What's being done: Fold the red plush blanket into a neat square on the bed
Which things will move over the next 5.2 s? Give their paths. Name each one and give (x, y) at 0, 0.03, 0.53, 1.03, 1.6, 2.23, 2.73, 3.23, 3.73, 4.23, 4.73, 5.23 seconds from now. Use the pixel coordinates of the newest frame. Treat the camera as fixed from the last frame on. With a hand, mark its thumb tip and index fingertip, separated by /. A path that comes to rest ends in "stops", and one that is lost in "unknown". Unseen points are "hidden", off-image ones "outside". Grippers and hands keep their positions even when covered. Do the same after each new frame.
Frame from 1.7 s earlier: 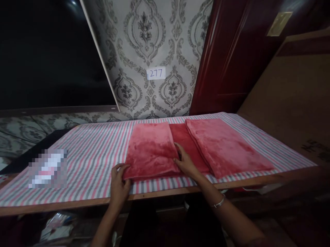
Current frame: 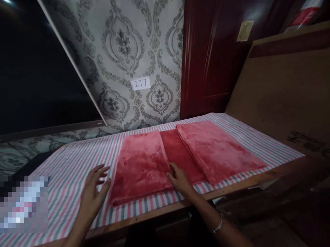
left hand: (112, 178)/(113, 169) (114, 172)/(116, 163) (155, 132)/(153, 134) (156, 129)/(155, 131) (157, 130)/(156, 133) (176, 123)/(175, 127) (177, 123)/(175, 124) (171, 125)/(168, 126) (157, 131)/(155, 130) (161, 128)/(159, 130) (165, 128)/(165, 124) (173, 126)/(171, 128)
right hand: (167, 173)/(166, 165) (167, 173)/(166, 165) (165, 177)/(164, 165) (170, 178)/(168, 160) (172, 180)/(166, 163) (202, 170)/(199, 158) (211, 168)/(201, 155) (197, 172)/(190, 165) (173, 178)/(172, 161) (182, 179)/(173, 165) (181, 171)/(179, 154) (195, 174)/(190, 161)

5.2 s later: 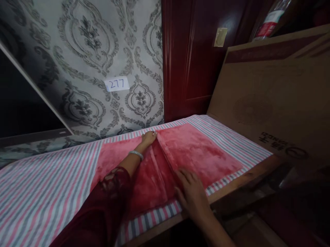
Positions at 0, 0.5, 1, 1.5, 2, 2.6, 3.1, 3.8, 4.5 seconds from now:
left hand: (156, 133)/(155, 134) (157, 133)/(155, 134) (171, 140)/(169, 132) (170, 141)/(169, 135) (144, 155)/(146, 145) (144, 163)/(145, 154) (144, 163)/(145, 154) (142, 166)/(144, 156) (143, 166)/(145, 156)
right hand: (178, 188)/(173, 173) (186, 186)/(175, 171) (171, 183)/(167, 166) (172, 179)/(169, 165) (179, 166)/(176, 160) (177, 164)/(178, 165) (175, 166)/(174, 161) (155, 138)/(159, 136) (155, 135)/(155, 135)

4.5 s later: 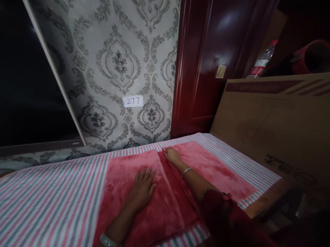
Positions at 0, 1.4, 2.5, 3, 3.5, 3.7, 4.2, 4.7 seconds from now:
red plush blanket: (174, 184) (178, 185) (178, 189) (177, 189) (175, 186) (175, 184) (176, 184) (206, 168)
left hand: (154, 183)/(156, 171) (146, 212)/(147, 191) (106, 228)/(98, 211) (107, 194)/(100, 191) (116, 186)/(115, 181) (114, 185)/(116, 184) (109, 192)/(112, 177) (180, 115)/(175, 113)
right hand: (165, 150)/(165, 149) (159, 209)/(160, 187) (152, 224)/(151, 198) outside/(127, 228) outside/(126, 226) outside/(128, 223) (138, 238)/(130, 220) (204, 182)/(202, 165)

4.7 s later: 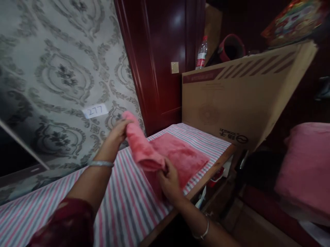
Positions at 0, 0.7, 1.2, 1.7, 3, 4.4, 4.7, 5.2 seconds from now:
red plush blanket: (161, 158) (171, 163) (173, 163) (175, 165) (118, 191) (111, 198) (107, 201) (107, 201)
left hand: (133, 119)/(132, 117) (163, 134)/(160, 132) (166, 133)/(162, 138) (168, 134)/(164, 137) (41, 168)/(47, 157) outside outside/(45, 245) (108, 203)/(102, 189)
right hand: (157, 169)/(156, 157) (189, 157)/(186, 158) (204, 162)/(204, 162) (201, 153)/(203, 151) (162, 143)/(155, 124) (150, 190)/(154, 190) (146, 183)/(147, 173) (120, 191)/(122, 175)

